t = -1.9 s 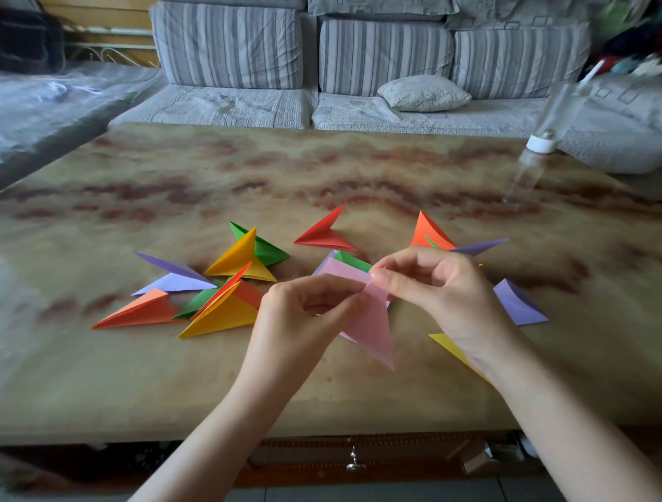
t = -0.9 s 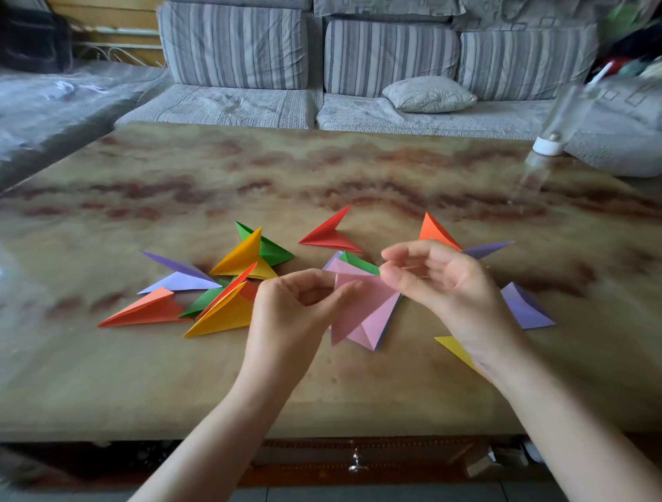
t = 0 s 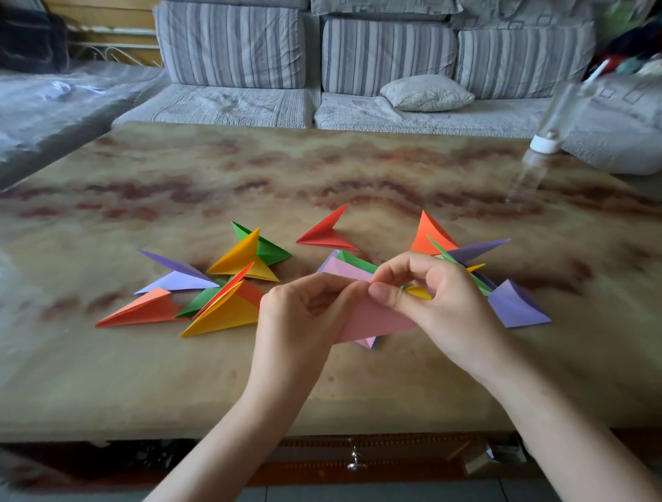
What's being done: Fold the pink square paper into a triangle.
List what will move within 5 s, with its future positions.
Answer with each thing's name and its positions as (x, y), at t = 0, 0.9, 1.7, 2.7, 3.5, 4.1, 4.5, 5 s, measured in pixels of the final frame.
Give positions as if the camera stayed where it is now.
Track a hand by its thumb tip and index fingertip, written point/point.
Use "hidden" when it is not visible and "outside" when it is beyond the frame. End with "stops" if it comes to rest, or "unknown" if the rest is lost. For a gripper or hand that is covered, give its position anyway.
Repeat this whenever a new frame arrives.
pink origami paper: (372, 315) (386, 304) (453, 294) (429, 312) stops
pink origami paper: (349, 273) (349, 273) (349, 273) (355, 297) (363, 281) (363, 260) stops
left hand: (365, 286)/(372, 288) (367, 294)/(371, 294) (347, 305)/(352, 292) (340, 309)/(333, 261) (341, 272)/(336, 258) (326, 263)/(338, 259) (363, 283)/(343, 248) (369, 286)/(353, 260)
right hand: (363, 285)/(368, 289) (380, 268)/(381, 274) (446, 265)/(453, 269) (423, 249)/(424, 259) (397, 261)/(399, 241) (376, 277)/(379, 280) (382, 266)/(399, 238) (378, 267)/(386, 247)

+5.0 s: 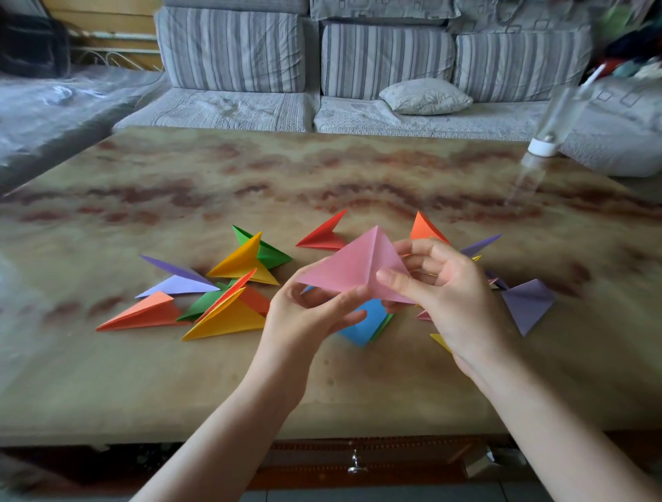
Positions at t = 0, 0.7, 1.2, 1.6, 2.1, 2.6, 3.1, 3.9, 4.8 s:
pink origami paper: (364, 268) (362, 265) (377, 259) (352, 256) (347, 258) (352, 262) (355, 274) (377, 323) (353, 314)
left hand: (368, 289)/(353, 264) (326, 262)/(338, 276) (283, 236)/(316, 244) (349, 279)/(342, 279) (330, 274)/(330, 271) (343, 283)/(351, 272) (339, 265)/(347, 248) (370, 300)/(381, 287) (354, 285)/(358, 286)
right hand: (378, 271)/(385, 251) (365, 285)/(372, 272) (381, 276)/(388, 264) (362, 293)/(368, 276) (353, 309)/(349, 273) (373, 289)/(372, 285) (370, 281)/(374, 267) (371, 277)/(372, 277) (368, 287)/(366, 273)

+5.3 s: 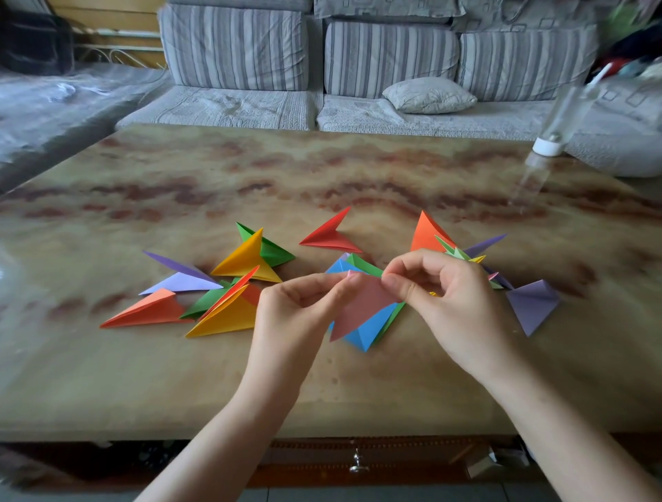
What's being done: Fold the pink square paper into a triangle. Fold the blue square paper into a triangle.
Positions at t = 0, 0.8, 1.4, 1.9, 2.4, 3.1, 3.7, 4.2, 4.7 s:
pink origami paper: (362, 302) (376, 320) (385, 318) (394, 308) (470, 283) (454, 315) (432, 335) stops
blue origami paper: (368, 328) (368, 328) (368, 328) (368, 328) (368, 328) (357, 303) (355, 304) (371, 286) (350, 274)
left hand: (364, 278)/(369, 276) (374, 300)/(379, 301) (372, 301)/(377, 298) (374, 299)/(379, 303) (348, 302)/(352, 307) (349, 300)/(330, 263) (341, 307)/(334, 255) (343, 263)/(336, 239) (328, 264)/(334, 253)
right hand: (380, 275)/(380, 278) (363, 286)/(366, 291) (371, 276)/(367, 287) (385, 272)/(385, 280) (466, 255)/(467, 260) (444, 282)/(451, 285) (419, 252)/(421, 261) (390, 273)/(391, 240) (424, 294)/(362, 268)

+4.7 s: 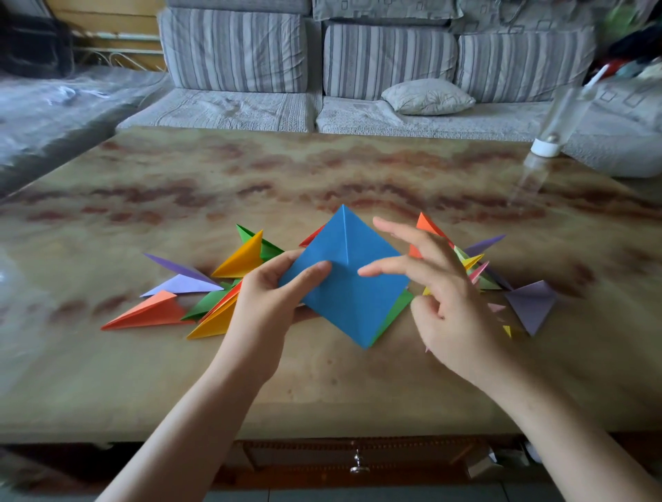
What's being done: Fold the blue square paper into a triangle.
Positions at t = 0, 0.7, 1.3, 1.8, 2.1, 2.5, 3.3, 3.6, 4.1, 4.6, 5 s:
blue origami paper: (350, 275) (371, 267) (367, 269) (362, 264) (358, 270) (357, 256) (365, 275) (364, 316) (352, 318) (338, 309) (350, 297)
left hand: (327, 266)/(334, 255) (359, 274)/(361, 263) (336, 269)/(343, 251) (363, 287)/(359, 267) (337, 279)/(344, 269) (342, 274)/(358, 268) (343, 273)/(352, 264) (360, 290)/(368, 284) (355, 287)/(355, 289) (333, 284)/(335, 283) (351, 294)/(350, 289)
right hand: (423, 295)/(361, 269) (378, 270)/(393, 253) (383, 271)/(399, 240) (376, 271)/(400, 242) (408, 272)/(380, 235) (374, 277)/(372, 281) (352, 290)/(356, 271) (372, 288)/(375, 285) (365, 290)/(365, 294) (369, 288)/(370, 275) (363, 287)/(367, 290)

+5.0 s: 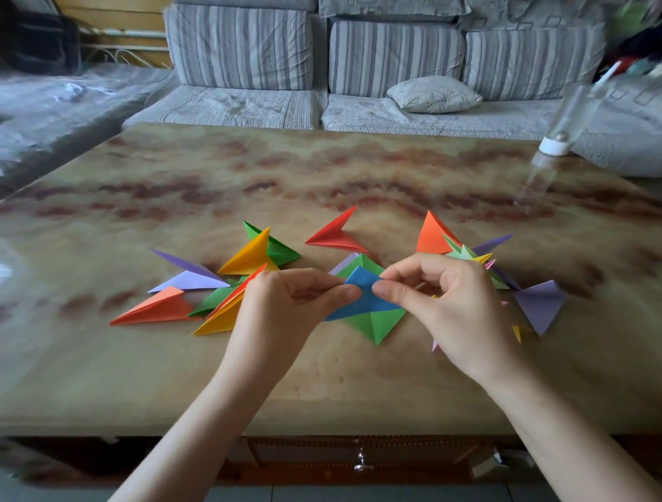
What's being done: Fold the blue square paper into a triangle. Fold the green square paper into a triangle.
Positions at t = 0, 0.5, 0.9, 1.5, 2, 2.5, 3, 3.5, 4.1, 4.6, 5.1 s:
blue origami paper: (362, 295) (364, 255) (268, 337) (303, 331) stops
green origami paper: (374, 321) (374, 321) (374, 321) (342, 288) (358, 272) (333, 248) (348, 251) (360, 267) (358, 262) (361, 258) (385, 244)
left hand: (359, 292)/(358, 287) (316, 280)/(321, 274) (276, 241)/(281, 244) (295, 239)/(301, 249) (311, 247)/(319, 256) (329, 240)/(328, 232) (330, 263)/(350, 257) (355, 290)/(364, 261) (368, 288)/(355, 262) (348, 278)/(338, 254) (293, 240)/(294, 223)
right hand: (371, 285)/(375, 288) (394, 244)/(394, 248) (297, 320)/(306, 330) (323, 286)/(337, 274) (380, 281)/(373, 283) (349, 289)/(339, 276) (363, 282)/(363, 275) (369, 268)/(381, 241) (375, 261)/(383, 253) (365, 291)/(372, 268) (384, 273)/(393, 259)

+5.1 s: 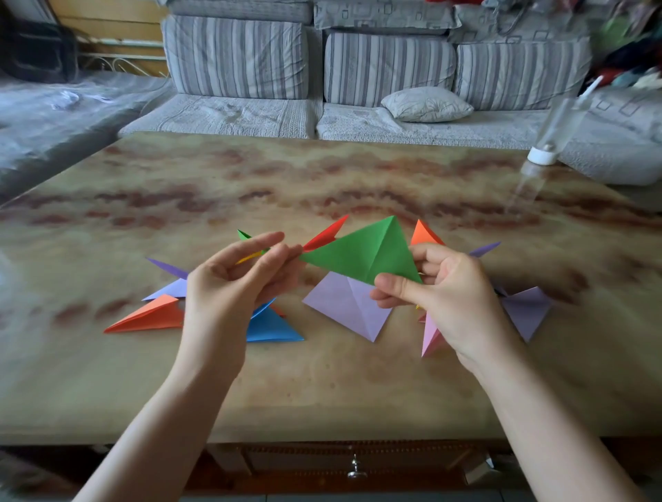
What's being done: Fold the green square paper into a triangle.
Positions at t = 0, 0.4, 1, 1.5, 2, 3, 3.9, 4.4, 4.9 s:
green origami paper: (370, 254) (345, 259) (321, 250) (349, 276) (349, 279) (346, 287) (343, 276) (346, 272) (341, 269)
left hand: (286, 249)/(287, 232) (345, 283)/(339, 270) (312, 265)/(316, 257) (340, 288)/(352, 275) (328, 262)/(348, 262) (328, 275)/(340, 260) (317, 265)/(325, 248) (314, 262)/(322, 245) (307, 261)/(310, 246)
right hand: (374, 280)/(383, 267) (347, 292)/(355, 274) (385, 278)/(384, 257) (363, 301)/(356, 293) (364, 277)/(362, 285) (354, 284)/(359, 271) (346, 301)/(339, 293) (328, 310)/(323, 312) (342, 293)/(334, 300)

